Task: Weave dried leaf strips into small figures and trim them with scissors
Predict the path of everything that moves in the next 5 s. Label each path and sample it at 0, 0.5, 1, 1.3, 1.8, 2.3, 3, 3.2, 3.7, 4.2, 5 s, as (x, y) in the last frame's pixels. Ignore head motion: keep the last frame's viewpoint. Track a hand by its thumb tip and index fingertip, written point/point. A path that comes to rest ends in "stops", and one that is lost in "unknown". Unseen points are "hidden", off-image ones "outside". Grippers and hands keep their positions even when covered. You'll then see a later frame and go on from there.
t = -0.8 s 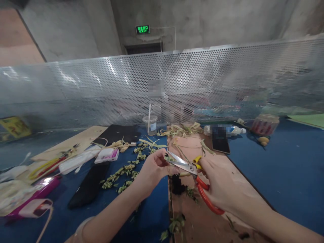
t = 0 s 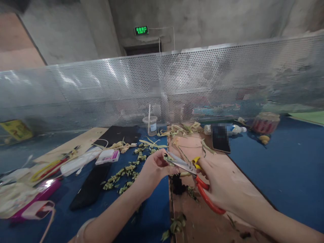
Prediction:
red and yellow handled scissors: (195, 171) (195, 172) (196, 173) (195, 172) (196, 172) (203, 166) (196, 173) (197, 173) (197, 170) (194, 174) (194, 175)
small woven leaf figure: (169, 159) (169, 159) (169, 160) (168, 159) (169, 160) (169, 155) (179, 167) (180, 165) (166, 153) (160, 146) (163, 150)
left hand: (181, 170)/(173, 162) (181, 170)/(173, 163) (182, 170)/(172, 164) (182, 171)/(173, 164) (182, 171)/(173, 165) (177, 163)/(175, 157) (188, 175)/(187, 172) (186, 172)/(187, 176) (174, 158)/(172, 159) (165, 153)/(160, 153) (168, 155)/(159, 159)
right hand: (200, 178)/(203, 176) (201, 179)/(205, 178) (203, 177)/(206, 178) (202, 177)/(205, 177) (200, 176)/(206, 179) (195, 170)/(198, 173) (186, 181)/(188, 190) (187, 181)/(191, 191) (192, 179)/(196, 181) (195, 182)/(198, 189) (193, 185)/(201, 190)

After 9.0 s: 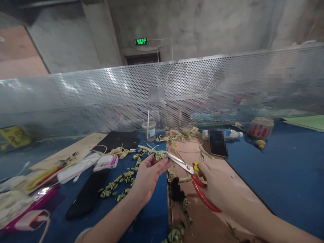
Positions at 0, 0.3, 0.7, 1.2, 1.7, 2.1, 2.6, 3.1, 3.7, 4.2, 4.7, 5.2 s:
red and yellow handled scissors: (193, 172) (198, 170) (194, 172) (194, 171) (194, 172) (194, 171) (194, 171) (194, 171) (199, 167) (195, 171) (194, 174) (191, 177)
small woven leaf figure: (160, 156) (159, 154) (159, 153) (160, 154) (160, 155) (160, 155) (160, 155) (161, 155) (159, 153) (149, 172) stops
small woven leaf figure: hidden hidden hidden hidden hidden hidden hidden hidden hidden (135, 184) (137, 183) (162, 162)
left hand: (166, 160)/(164, 158) (163, 157)/(160, 155) (164, 158)/(160, 156) (165, 159)/(161, 157) (165, 159)/(161, 158) (166, 159)/(162, 159) (166, 159)/(163, 158) (166, 159)/(163, 158) (162, 155)/(160, 157) (148, 178)/(147, 172) (135, 186)/(138, 179) (162, 168)/(162, 160)
right hand: (202, 176)/(204, 178) (200, 174)/(203, 177) (200, 178)/(202, 177) (201, 177)/(203, 177) (201, 178)/(202, 177) (201, 178)/(202, 177) (202, 177)/(202, 177) (203, 178)/(202, 177) (200, 172)/(202, 174) (199, 176)/(203, 177) (199, 178)/(204, 181) (193, 182)/(193, 183)

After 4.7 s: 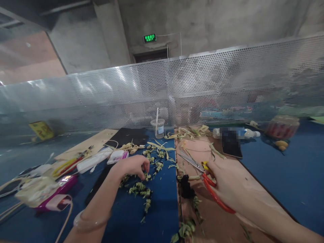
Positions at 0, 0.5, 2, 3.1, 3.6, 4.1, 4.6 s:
small woven leaf figure: (147, 177) (172, 159) (182, 161) (179, 160) (178, 157) (177, 154) (179, 160)
left hand: (145, 180)/(148, 173) (173, 165)/(172, 156) (184, 169)/(181, 161) (179, 164)/(176, 163) (178, 162)/(175, 160) (178, 160)/(178, 152) (180, 162)/(175, 157)
right hand: (210, 177)/(216, 180) (204, 180)/(204, 182) (201, 187)/(204, 190) (208, 183)/(210, 189) (212, 175)/(215, 187) (205, 181)/(205, 182) (201, 185)/(197, 180)

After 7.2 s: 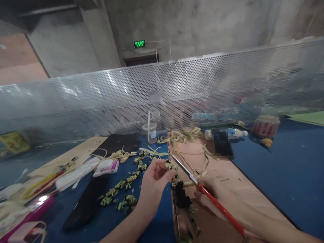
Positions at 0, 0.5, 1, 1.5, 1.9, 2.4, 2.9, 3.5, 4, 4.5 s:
red and yellow handled scissors: (199, 186) (200, 174) (204, 173) (203, 175) (202, 177) (202, 179) (201, 180) (211, 163) (209, 164) (206, 165)
small woven leaf figure: (171, 167) (173, 170) (176, 182) (176, 183) (175, 185) (174, 187) (174, 187) (172, 175) (142, 168) (141, 170)
left hand: (173, 170)/(166, 166) (173, 167)/(171, 163) (177, 173)/(182, 176) (179, 176)/(182, 179) (181, 177)/(183, 183) (182, 180)/(181, 188) (183, 180)/(184, 189) (174, 167)/(179, 166) (140, 174)/(140, 173) (142, 167)/(139, 167)
right hand: (198, 198)/(203, 202) (204, 180)/(206, 178) (207, 174)/(207, 168) (207, 175)/(207, 170) (208, 178)/(207, 173) (210, 180)/(208, 178) (212, 182)/(209, 180) (209, 168)/(209, 174) unknown

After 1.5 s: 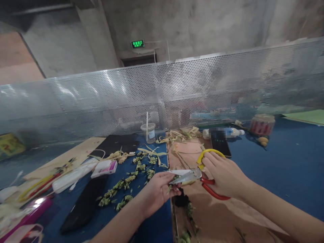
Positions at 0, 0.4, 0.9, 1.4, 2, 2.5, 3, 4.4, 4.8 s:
red and yellow handled scissors: (200, 174) (200, 176) (200, 177) (199, 178) (209, 162) (206, 162) (204, 163) (196, 186) (196, 186)
small woven leaf figure: (174, 182) (173, 184) (172, 186) (172, 186) (170, 175) (140, 168) (140, 170) hidden hidden
pale woven leaf figure with black tip: (137, 160) (137, 160) (137, 160) (137, 160) (137, 160) (137, 160) (137, 161) (161, 157) (163, 160)
left hand: (177, 175)/(180, 178) (179, 176)/(181, 182) (180, 179)/(179, 187) (181, 179)/(182, 188) (172, 167)/(177, 165) (138, 174)/(138, 173) (140, 167)/(137, 167) (164, 161)/(154, 161) (167, 165)/(157, 164)
right hand: (205, 173)/(205, 168) (205, 177)/(205, 172) (207, 179)/(205, 176) (210, 181)/(207, 178) (207, 167)/(206, 172) unknown

